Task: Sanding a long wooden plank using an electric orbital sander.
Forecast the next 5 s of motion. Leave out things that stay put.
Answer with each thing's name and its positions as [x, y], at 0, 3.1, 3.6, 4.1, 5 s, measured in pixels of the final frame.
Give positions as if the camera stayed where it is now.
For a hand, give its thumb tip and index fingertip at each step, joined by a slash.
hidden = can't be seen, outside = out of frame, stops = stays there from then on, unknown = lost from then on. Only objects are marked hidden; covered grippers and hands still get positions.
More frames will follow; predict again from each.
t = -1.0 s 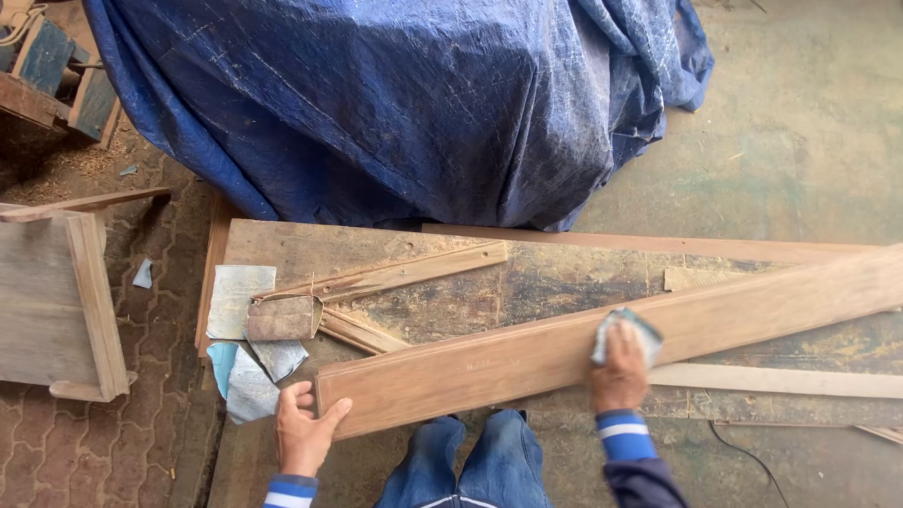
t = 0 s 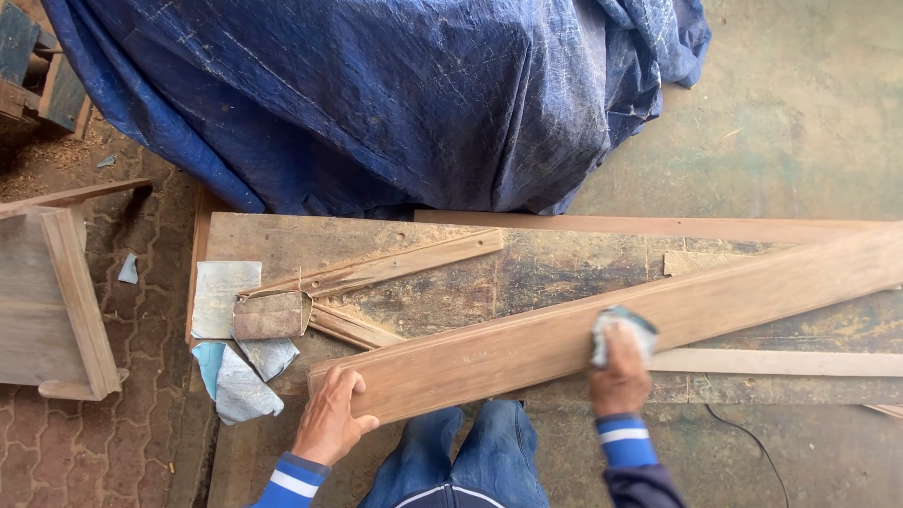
long light-brown wooden plank: [628, 326] hidden hidden [563, 334] [575, 317]
folded blue-white sandpaper: [624, 333] [877, 270] [828, 287] [786, 306] [785, 289]
right hand: [593, 343]/[607, 326] [848, 275]/[864, 269] [806, 290]/[819, 279] [767, 310]/[783, 297] [767, 292]/[775, 285]

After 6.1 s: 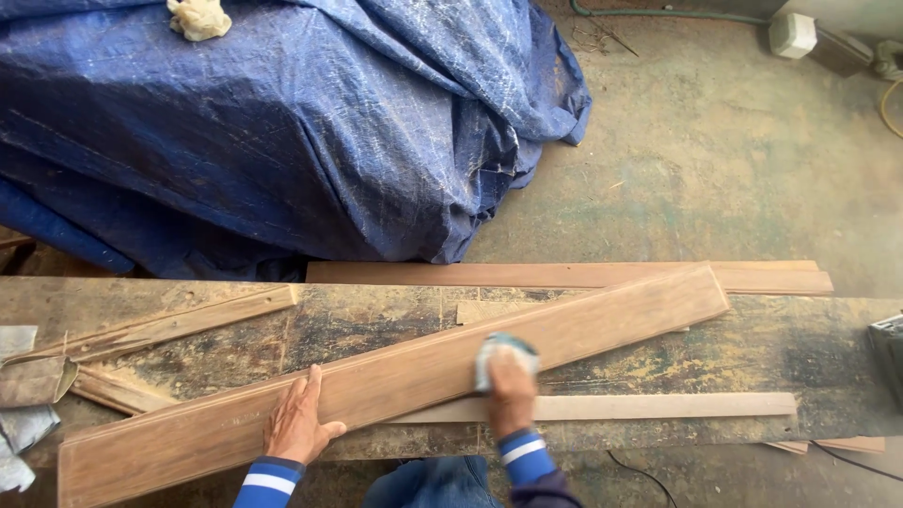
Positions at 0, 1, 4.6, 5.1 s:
long light-brown wooden plank: [395, 384] [414, 378] outside outside
folded blue-white sandpaper: [506, 358] [664, 277] outside hidden
left hand: [343, 428]/[311, 363] [314, 429]/[291, 364] unknown
right hand: [503, 376]/[493, 356] [638, 305]/[628, 289] outside outside

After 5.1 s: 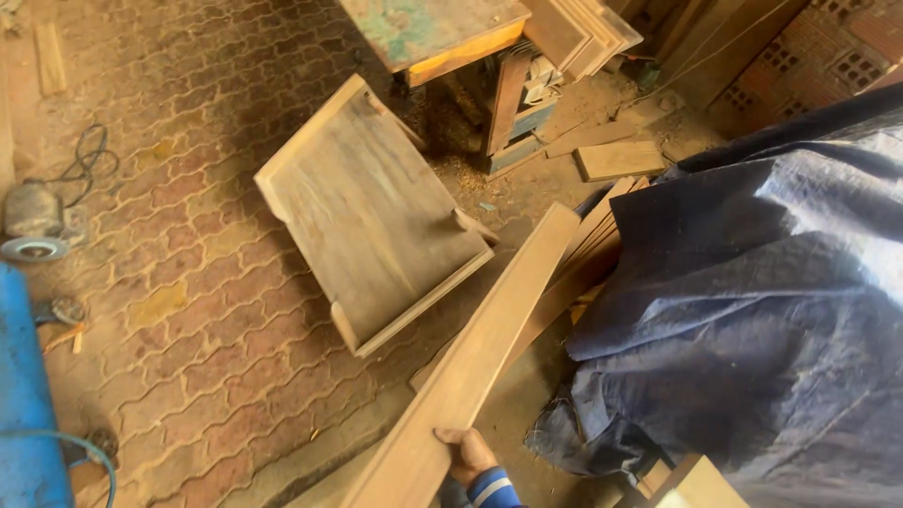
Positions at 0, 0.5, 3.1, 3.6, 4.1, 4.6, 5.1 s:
long light-brown wooden plank: [473, 367] [529, 343] hidden hidden hidden hidden hidden
right hand: [438, 430]/[431, 422] [547, 349]/[545, 350] unknown

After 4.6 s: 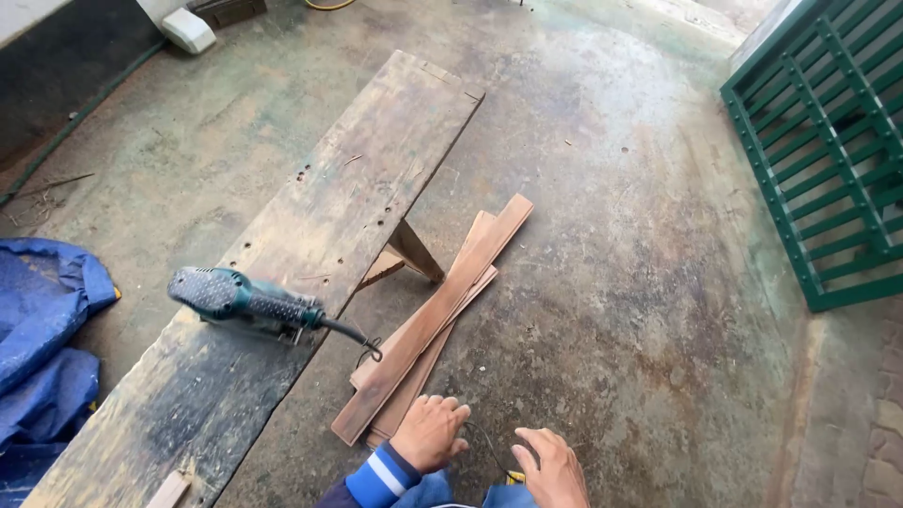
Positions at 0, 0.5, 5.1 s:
long reddish-brown wooden plank: [433, 319] [433, 319] outside
left hand: [464, 443]/[458, 414] [506, 308]/[496, 297] outside
right hand: [519, 442]/[522, 422] [618, 303]/[615, 294] unknown

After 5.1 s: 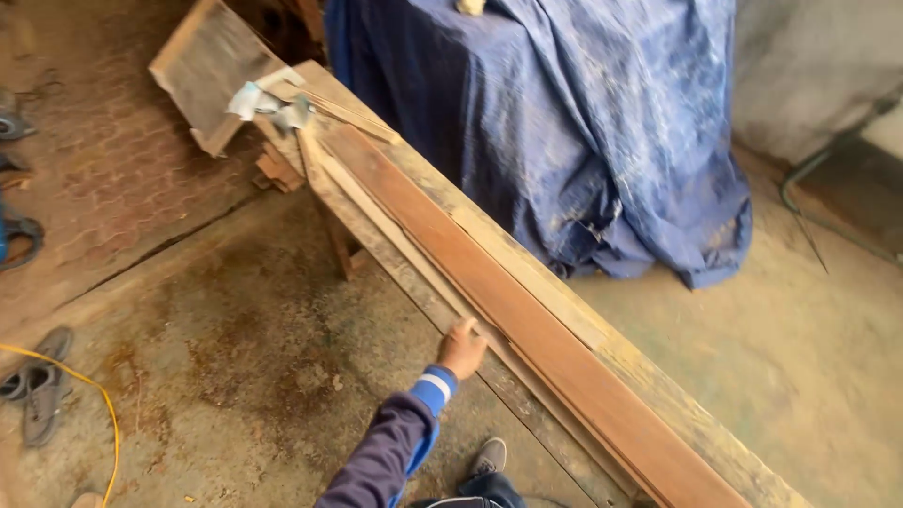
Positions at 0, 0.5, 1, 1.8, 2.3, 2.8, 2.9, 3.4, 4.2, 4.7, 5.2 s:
long reddish-brown wooden plank: [515, 313] [495, 311] [494, 325] [486, 322] stops
left hand: [485, 340]/[476, 323] [501, 330]/[488, 295] [514, 337]/[517, 300] [522, 357]/[523, 315] [496, 357]/[503, 321] [496, 357]/[508, 323] [496, 356]/[511, 324] [495, 365]/[507, 330] [515, 376]/[528, 342] outside outside

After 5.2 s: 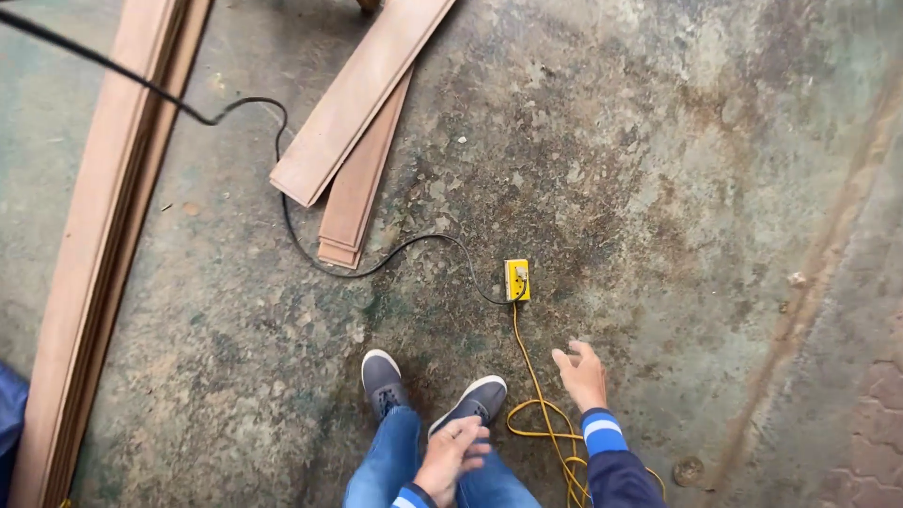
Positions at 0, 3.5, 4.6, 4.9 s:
left hand: [469, 426]/[476, 420] outside outside outside

